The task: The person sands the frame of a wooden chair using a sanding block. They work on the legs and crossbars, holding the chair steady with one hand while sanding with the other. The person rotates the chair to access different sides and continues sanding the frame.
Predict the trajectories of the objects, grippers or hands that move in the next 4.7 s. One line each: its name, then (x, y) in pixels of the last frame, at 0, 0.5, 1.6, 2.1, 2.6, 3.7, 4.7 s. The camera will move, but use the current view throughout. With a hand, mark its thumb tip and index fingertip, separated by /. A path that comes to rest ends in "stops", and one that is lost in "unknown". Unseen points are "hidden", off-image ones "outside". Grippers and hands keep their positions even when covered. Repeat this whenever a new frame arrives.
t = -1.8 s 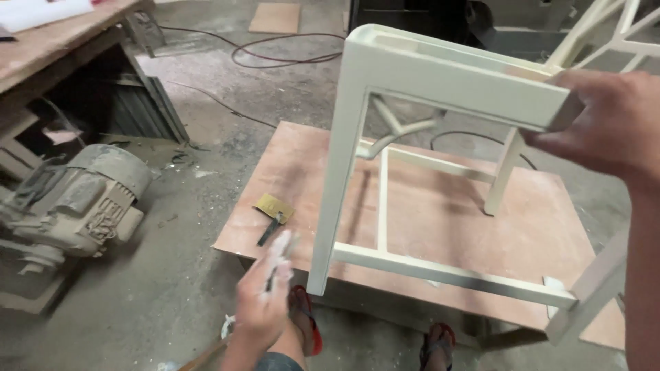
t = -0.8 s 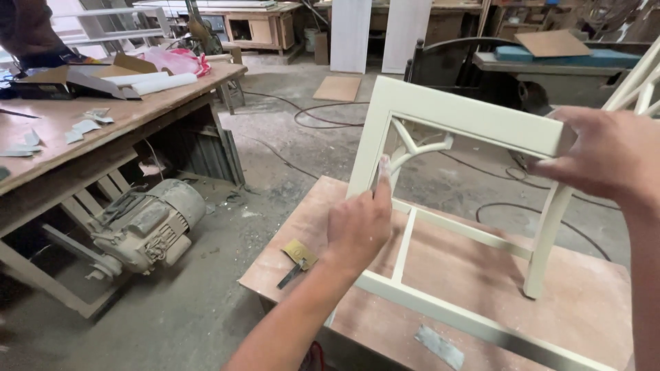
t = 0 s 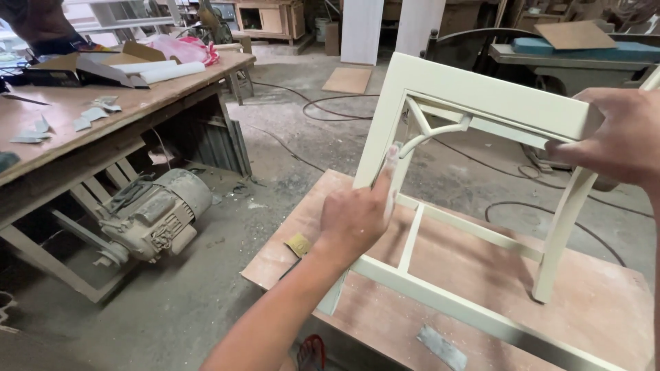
cream wooden chair frame: (493, 99) (495, 93) (495, 92) (476, 91) (449, 102) (567, 132) (563, 126)
small folded gray sandpaper: (384, 168) (380, 155) (395, 157) (406, 103) (450, 58) (416, 190) (412, 185)
left hand: (378, 196)/(392, 150) (419, 195)/(401, 127) (366, 196)/(384, 142) (401, 120)/(411, 95) (440, 91)/(455, 73) (421, 82)/(417, 81) (420, 77)/(418, 81)

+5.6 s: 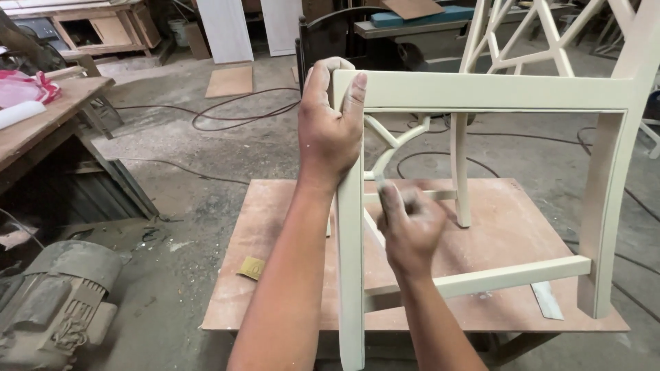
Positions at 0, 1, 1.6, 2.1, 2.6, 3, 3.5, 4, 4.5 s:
cream wooden chair frame: (493, 93) (478, 96) (475, 94) (468, 95) (463, 99) (457, 98) (463, 100) (471, 95) (478, 92)
small folded gray sandpaper: (381, 183) (369, 159) (384, 174) (372, 169) (382, 169) (379, 151) (381, 169) (383, 156) (380, 154)
right hand: (383, 185)/(388, 216) (373, 164)/(393, 200) (388, 180)/(392, 195) (371, 165)/(395, 194) (382, 172)/(397, 186) (375, 156)/(386, 175) (377, 165)/(401, 190) (384, 157)/(387, 155) (402, 160)/(385, 157)

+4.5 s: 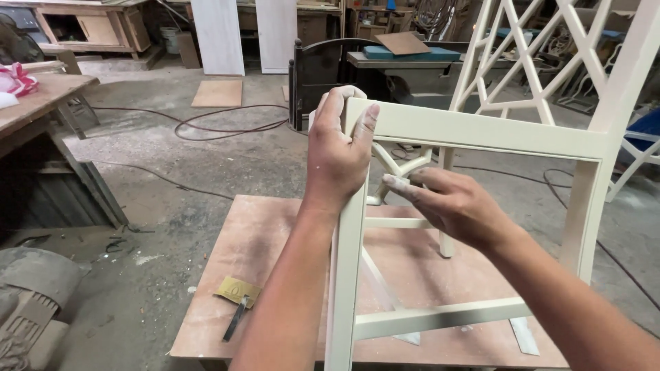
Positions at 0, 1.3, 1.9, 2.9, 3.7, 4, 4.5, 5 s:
small folded gray sandpaper: (388, 182) (402, 182) (381, 184) (393, 185) (392, 193) (389, 184) (394, 207) (388, 185)
right hand: (409, 191)/(393, 187) (416, 188)/(401, 185) (402, 189)/(386, 188) (413, 192)/(400, 188) (395, 200)/(384, 196) (389, 203)/(381, 198) (390, 221)/(385, 214) (398, 187)/(387, 224)

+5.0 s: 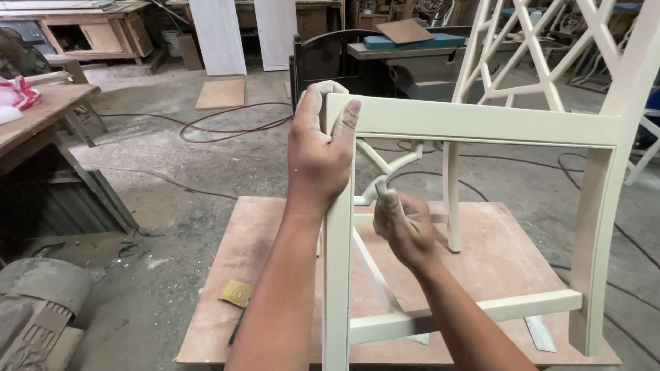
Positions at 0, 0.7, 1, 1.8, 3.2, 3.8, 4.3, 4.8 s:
cream wooden chair frame: (485, 123) (489, 121) (491, 121) (497, 124) (507, 125) stops
small folded gray sandpaper: (381, 185) (375, 187) (372, 199) (393, 204) (371, 203) (371, 200) (366, 196) (362, 217)
right hand: (391, 188)/(381, 226) (376, 191)/(369, 231) (379, 193)/(366, 233) (391, 208)/(377, 216) (380, 192)/(363, 229) (378, 189)/(371, 231) (371, 192)/(371, 226) (362, 214)/(369, 237)

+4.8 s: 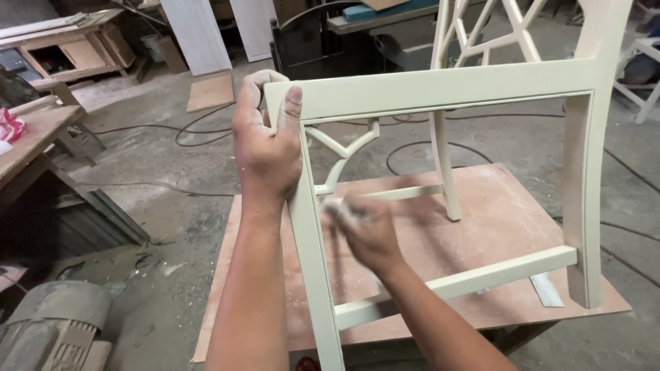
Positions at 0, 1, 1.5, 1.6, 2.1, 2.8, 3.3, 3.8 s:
cream wooden chair frame: (445, 88) (446, 91) (444, 90) (442, 89) (441, 87) (443, 91) (438, 97) (430, 94)
small folded gray sandpaper: (329, 204) (341, 182) (346, 172) (338, 185) (335, 178) (337, 172) (322, 191) (326, 218)
left hand: (295, 86)/(288, 83) (297, 87)/(288, 86) (296, 88)/(288, 88) (296, 87)/(288, 88) (295, 86)/(287, 88) (297, 90)/(288, 88) (291, 94)/(284, 91) (286, 92)/(281, 97)
right hand: (328, 201)/(340, 223) (353, 173)/(339, 209) (347, 173)/(343, 210) (345, 178)/(340, 216) (340, 179)/(345, 214) (333, 176)/(354, 207) (326, 188)/(335, 224) (332, 220)/(339, 251)

